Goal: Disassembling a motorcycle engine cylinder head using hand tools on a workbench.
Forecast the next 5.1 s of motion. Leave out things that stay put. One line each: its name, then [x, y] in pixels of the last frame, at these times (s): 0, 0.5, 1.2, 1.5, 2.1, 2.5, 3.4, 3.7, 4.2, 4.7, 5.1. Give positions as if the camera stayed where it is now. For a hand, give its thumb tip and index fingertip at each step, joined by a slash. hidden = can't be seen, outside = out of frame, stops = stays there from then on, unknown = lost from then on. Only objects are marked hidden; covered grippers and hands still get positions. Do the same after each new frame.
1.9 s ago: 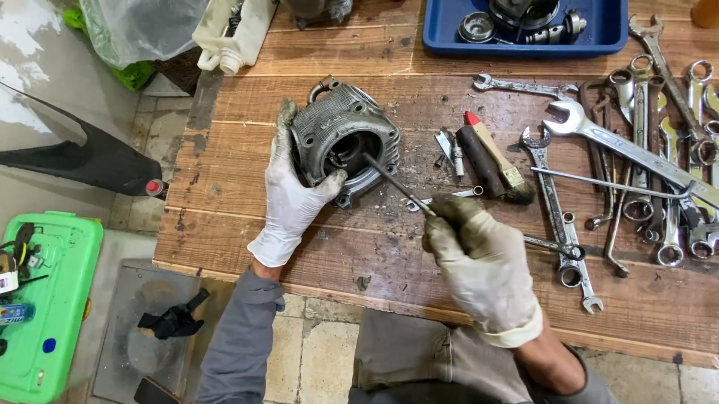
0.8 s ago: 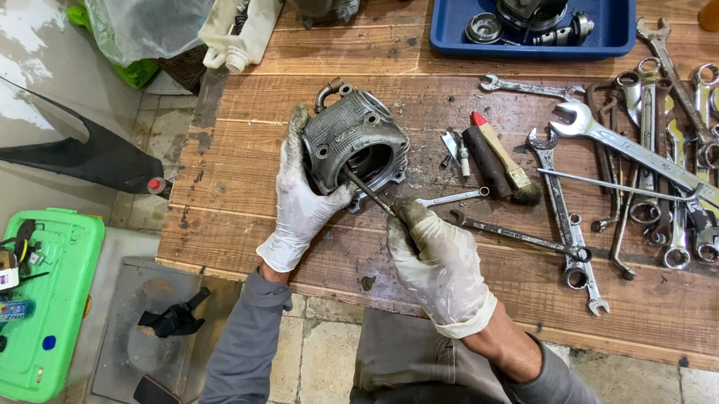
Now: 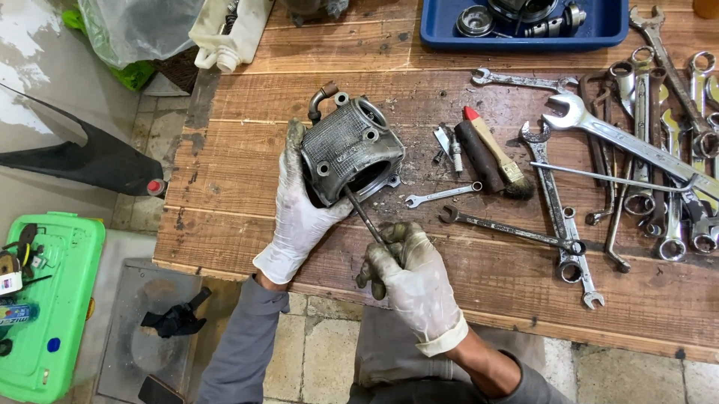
left hand: [359, 196]/[292, 126] [362, 224]/[365, 213] [365, 214]/[383, 210] [363, 215]/[378, 209] [365, 218]/[375, 211] [367, 215]/[380, 216] [367, 216]/[379, 214] [367, 216]/[382, 207] [367, 217]/[379, 215] [368, 215]/[381, 206] [368, 217]/[379, 214]
right hand: [374, 248]/[381, 240] [380, 243]/[378, 229] [414, 260]/[418, 292] [392, 271]/[413, 247] [393, 266]/[411, 242] [382, 272]/[402, 256] [391, 269]/[400, 258] [394, 264]/[416, 241] [392, 265]/[415, 238] stops

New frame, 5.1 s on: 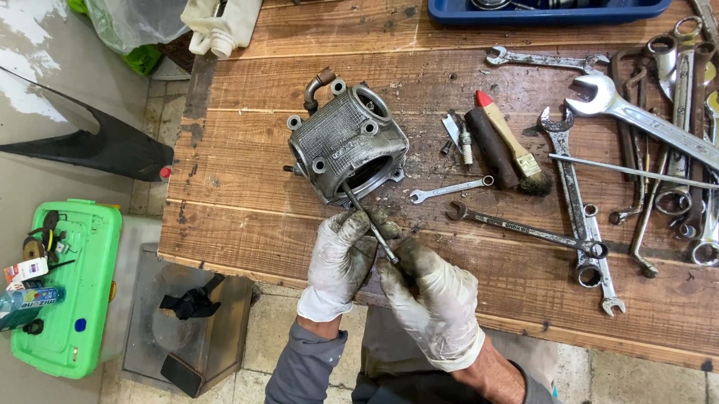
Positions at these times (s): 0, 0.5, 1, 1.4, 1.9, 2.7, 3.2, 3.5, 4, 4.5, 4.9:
grey metal cylinder head: [347, 141] [347, 141] [347, 141] [350, 143] [369, 140] stops
long dark metal rod: [373, 227] [373, 228] [367, 226] [350, 234] [316, 223] [322, 216] [324, 216] [322, 225] [320, 219] [326, 220] [326, 218]
dark combination wrench: [527, 231] [527, 231] [527, 231] [527, 231] [527, 231] [526, 229] [523, 228] [512, 224] [343, 233] [347, 230] [336, 254]
left hand: [366, 217]/[378, 213] [366, 215]/[379, 207] [348, 211]/[297, 195] [342, 189]/[295, 139] [336, 167]/[320, 113] [308, 243]/[331, 259] [312, 246]/[331, 261] [305, 250]/[329, 260] [298, 251]/[320, 262] [303, 256]/[324, 258] [309, 261]/[316, 253]
right hand: [388, 269]/[409, 243] [389, 269]/[397, 243] [383, 263]/[393, 253] [355, 274]/[370, 286] [297, 275]/[310, 254] [520, 240]/[519, 210] [526, 236]/[521, 215] [522, 233]/[511, 218] [349, 248]/[341, 227] [343, 244]/[336, 231] [331, 260]/[329, 258]

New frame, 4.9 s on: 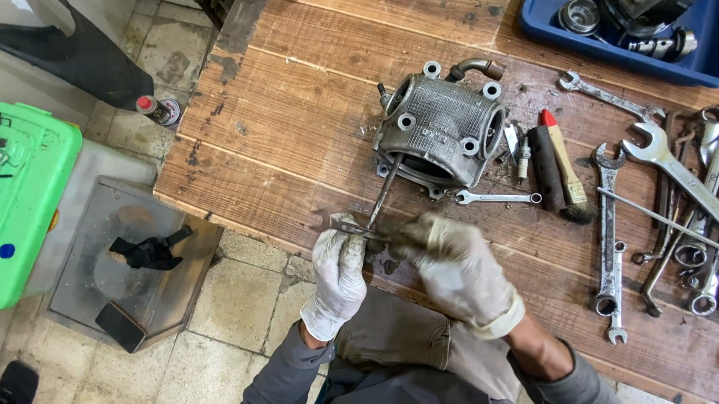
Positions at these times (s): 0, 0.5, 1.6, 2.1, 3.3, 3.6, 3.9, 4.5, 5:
grey metal cylinder head: [439, 127] [439, 127] [439, 127] [439, 127] [439, 127] [439, 127] [429, 141] [451, 95] [452, 99]
long dark metal rod: [381, 199] [381, 202] [383, 210] [385, 213] [383, 227] [380, 227] [377, 219] [381, 157] [383, 155]
dark combination wrench: [388, 238] hidden [420, 205] hidden hidden [448, 158] [417, 196] [428, 159] [401, 188]
left hand: [357, 240]/[359, 232] [356, 242]/[369, 246] [364, 253]/[374, 258] [368, 254]/[376, 264] [374, 261]/[378, 266] [370, 261]/[376, 263] [368, 247]/[377, 253] [361, 183]/[378, 207] [344, 183]/[363, 202]
right hand: [389, 244]/[388, 242] [388, 230]/[387, 234] [419, 224]/[410, 209] [418, 231]/[413, 212] [422, 232]/[415, 223] [438, 171]/[465, 133] [421, 182]/[441, 162] [429, 161]/[459, 125] [404, 200]/[395, 187]

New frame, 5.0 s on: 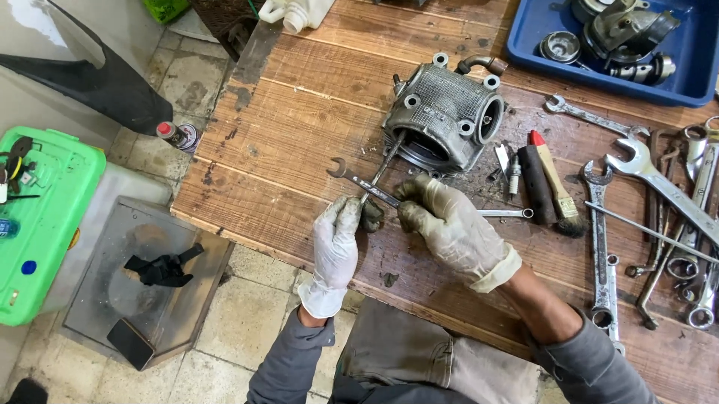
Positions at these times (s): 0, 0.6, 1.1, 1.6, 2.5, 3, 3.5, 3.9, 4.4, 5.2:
long dark metal rod: [380, 172] [379, 175] [380, 177] [380, 181] [382, 187] [382, 188] [383, 191] [382, 194] stops
dark combination wrench: [395, 202] [397, 193] [406, 178] [400, 189] [392, 209] [383, 226] [386, 230] [429, 175] [412, 203] [389, 243]
left hand: [344, 198]/[362, 216] [355, 202]/[369, 221] [351, 204]/[364, 221] [362, 203]/[374, 226] [360, 222]/[363, 215] [361, 227]/[376, 228] [363, 229]/[376, 234] [357, 230]/[370, 234] [366, 234]/[371, 233] [366, 240]/[359, 234]
right hand: [399, 213]/[390, 201] [394, 206]/[393, 191] [394, 205]/[386, 193] [399, 200]/[396, 185] [400, 217]/[395, 207] [406, 212]/[405, 203] [414, 215]/[416, 208] [418, 202]/[417, 194] [419, 212]/[415, 214] [405, 245]/[398, 244]

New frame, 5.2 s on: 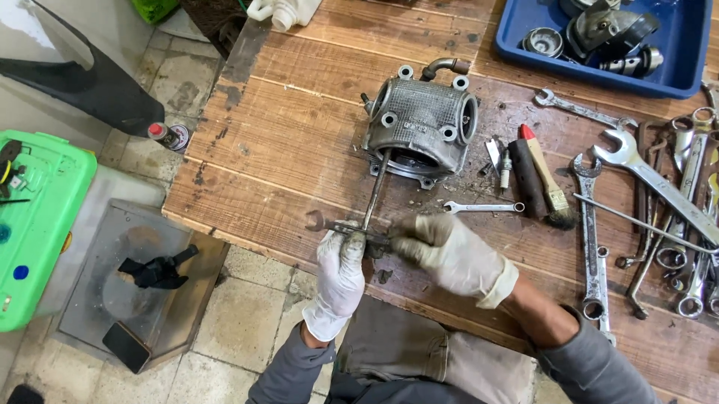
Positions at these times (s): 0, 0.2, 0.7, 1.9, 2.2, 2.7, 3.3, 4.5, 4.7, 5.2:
long dark metal rod: [375, 195] [375, 198] [375, 199] [375, 201] [376, 202] [378, 203] [365, 268] [471, 259] [458, 253] [463, 248]
dark combination wrench: [382, 240] [379, 243] [384, 230] [393, 218] [391, 228] [386, 247] [492, 255] [491, 245] stops
left hand: [360, 238]/[353, 233] [361, 236]/[361, 231] [357, 237]/[370, 250] [359, 243]/[369, 258] [362, 246]/[368, 260] [367, 257]/[368, 267] [353, 315]/[369, 320] [439, 299]/[450, 290] [428, 280]/[430, 278] [430, 284]/[418, 251]
right hand: [398, 242]/[392, 241] [394, 235]/[391, 236] [389, 230]/[385, 236] [401, 230]/[397, 237] [399, 232]/[395, 241] [393, 255]/[381, 259] [515, 259]/[516, 253] [534, 209]/[537, 208] [532, 213]/[534, 209] [537, 210]/[540, 210]

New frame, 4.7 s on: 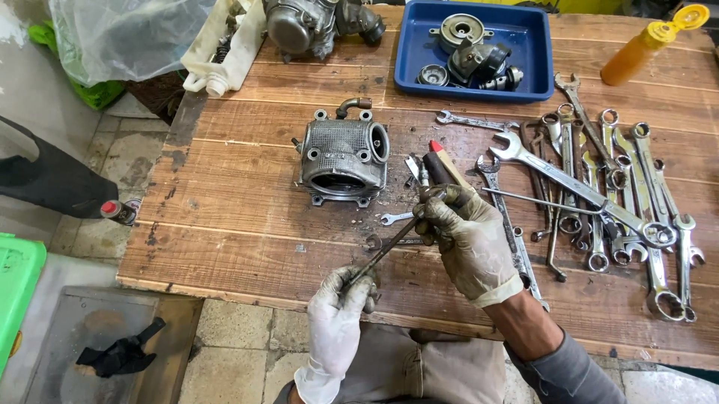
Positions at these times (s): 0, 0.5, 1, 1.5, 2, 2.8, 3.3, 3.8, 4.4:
long dark metal rod: [385, 250] [387, 245] [397, 238] [395, 247] [396, 243] [401, 241] [394, 234] [361, 234] [350, 226]
left hand: [368, 281]/[372, 280] [370, 284]/[356, 258] [369, 281]/[376, 261] [359, 275]/[375, 305] [372, 279]/[381, 268] [374, 276]/[385, 274] [367, 267]/[379, 269] [340, 262]/[358, 269] [335, 258]/[352, 262]
right hand: [431, 203]/[433, 200] [433, 200]/[435, 199] [439, 198]/[438, 192] [440, 198]/[437, 190] [438, 196]/[435, 190] [439, 197]/[436, 188] [435, 195]/[429, 181] [410, 60]/[415, 50] [403, 89]/[398, 81]

